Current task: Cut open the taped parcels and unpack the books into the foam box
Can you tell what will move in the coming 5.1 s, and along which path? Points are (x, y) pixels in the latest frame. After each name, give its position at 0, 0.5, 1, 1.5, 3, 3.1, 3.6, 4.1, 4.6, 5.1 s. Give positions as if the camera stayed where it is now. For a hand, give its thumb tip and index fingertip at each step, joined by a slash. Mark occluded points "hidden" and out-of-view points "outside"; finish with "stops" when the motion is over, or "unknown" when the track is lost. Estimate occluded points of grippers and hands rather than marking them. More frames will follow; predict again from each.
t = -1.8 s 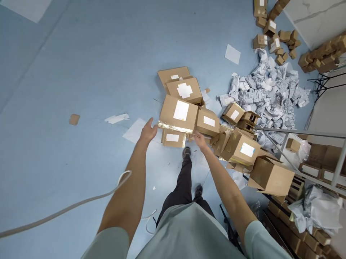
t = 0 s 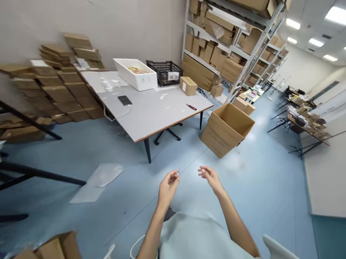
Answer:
wide clear-taped parcel: hidden (224, 125) (224, 125) (224, 125) (224, 125) (224, 125) (220, 126) (219, 127) (215, 128) (217, 115)
medium clear-taped parcel: hidden (233, 134) (233, 134) (233, 134) (233, 134) (233, 134) (230, 135) (230, 137) (228, 139) (227, 126)
left hand: (179, 177)/(178, 172) (207, 147)/(206, 146) (223, 126)/(220, 127) (224, 120)/(224, 121) (220, 127)/(219, 128) (221, 127)/(220, 127) (222, 131)/(224, 127) (221, 132)/(224, 128) (216, 129)/(223, 127) (219, 116)/(228, 111)
right hand: (200, 169)/(199, 169) (225, 152)/(222, 155) (235, 128)/(233, 130) (232, 128)/(230, 129) (229, 129)/(227, 131) (229, 130)/(230, 131) (225, 135)/(230, 133) (225, 137)/(229, 134) (225, 139)/(227, 135) unknown

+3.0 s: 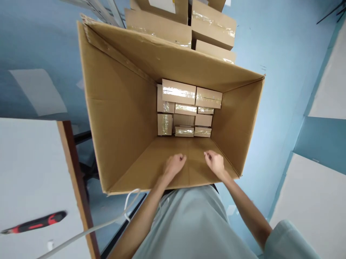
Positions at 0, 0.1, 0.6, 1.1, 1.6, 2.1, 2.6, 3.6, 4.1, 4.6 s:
wide clear-taped parcel: (178, 91) (178, 91) (175, 93) (173, 93) (169, 121) (143, 160) outside outside stops
medium clear-taped parcel: (209, 98) (209, 98) (207, 98) (207, 101) (207, 127) (197, 143) (156, 204) outside outside outside
left hand: (184, 157)/(183, 163) (180, 134)/(179, 132) (186, 104)/(183, 88) (187, 109)/(187, 88) (173, 132)/(184, 113) (156, 176)/(169, 156) unknown
right hand: (205, 153)/(203, 157) (203, 133)/(206, 128) (197, 106)/(203, 90) (199, 110)/(202, 93) (204, 138)/(202, 118) unknown

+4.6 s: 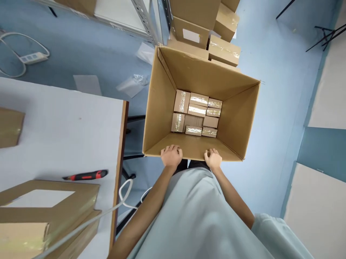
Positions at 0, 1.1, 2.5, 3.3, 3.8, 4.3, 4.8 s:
large taped parcel with label: (182, 101) (182, 101) (177, 102) (170, 132) outside outside outside
small yellow-taped parcel: (197, 110) (197, 110) (195, 114) (220, 129) (70, 228) outside outside
right hand: (207, 151)/(207, 152) (191, 120)/(197, 111) (196, 122)/(194, 112) (215, 141)/(231, 129) (107, 215)/(105, 185) outside (7, 232)/outside

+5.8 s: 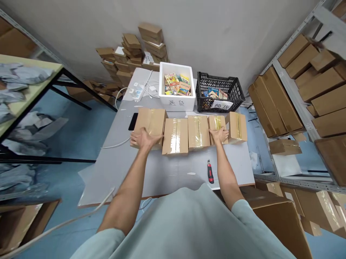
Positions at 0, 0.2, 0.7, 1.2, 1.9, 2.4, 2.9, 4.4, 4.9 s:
wide clear-taped parcel: (176, 136) (176, 137) (176, 133) (176, 124) stops
large taped parcel with label: (149, 127) (150, 135) (149, 134) (151, 122) stops
long taped parcel with label: (236, 127) (236, 127) (236, 127) (236, 127) (234, 129) (236, 132) hidden (177, 170) (176, 172)
left hand: (162, 135)/(147, 129) (162, 143)/(144, 138) (171, 152)/(159, 143) (171, 138)/(163, 133) (201, 157)/(200, 159) (201, 170)/(200, 172) (186, 173)/(187, 169) (156, 184)/(155, 176) (160, 191)/(157, 180)
right hand: (209, 131)/(221, 128) (210, 133)/(221, 131) (204, 149)/(211, 141) (203, 139)/(211, 131) (226, 136)/(240, 133) (229, 145)/(244, 140) unknown

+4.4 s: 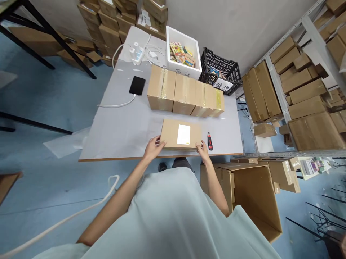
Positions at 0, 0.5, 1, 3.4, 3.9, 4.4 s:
left hand: (165, 142)/(161, 137) (168, 148)/(163, 141) (166, 145)/(161, 137) (154, 135)/(160, 136) (162, 134)/(162, 131) (200, 137)/(195, 129)
right hand: (196, 143)/(198, 140) (195, 149)/(195, 145) (199, 145)/(200, 140) (208, 143)/(201, 140) (196, 137)/(196, 134) (209, 136)/(207, 137)

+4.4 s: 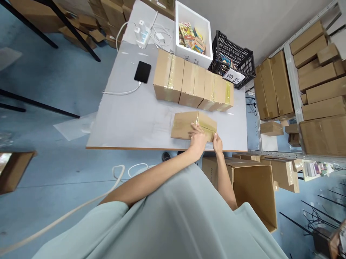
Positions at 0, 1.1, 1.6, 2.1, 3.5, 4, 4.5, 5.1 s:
wide clear-taped parcel: (193, 83) (193, 83) (193, 83) (193, 83) (188, 83) (206, 91) (216, 90) (216, 90)
medium clear-taped parcel: (212, 91) (212, 91) (212, 91) (212, 91) (210, 89) (225, 95) (230, 94) (230, 94)
large taped parcel with label: (169, 76) (169, 76) (169, 76) (169, 76) (168, 69) (187, 80) (196, 80) (196, 80)
small yellow-taped parcel: (227, 95) (227, 95) (227, 95) (227, 95) hidden hidden (243, 97) (243, 97)
long taped parcel with label: (194, 127) (186, 126) (181, 123) (180, 126) (189, 129) (189, 129) (189, 129) (187, 131)
left hand: (208, 133)/(202, 124) (167, 125)/(168, 125) unknown
right hand: (215, 132)/(213, 132) (197, 133)/(205, 129) (163, 139)/(172, 125) (159, 142)/(171, 128) unknown

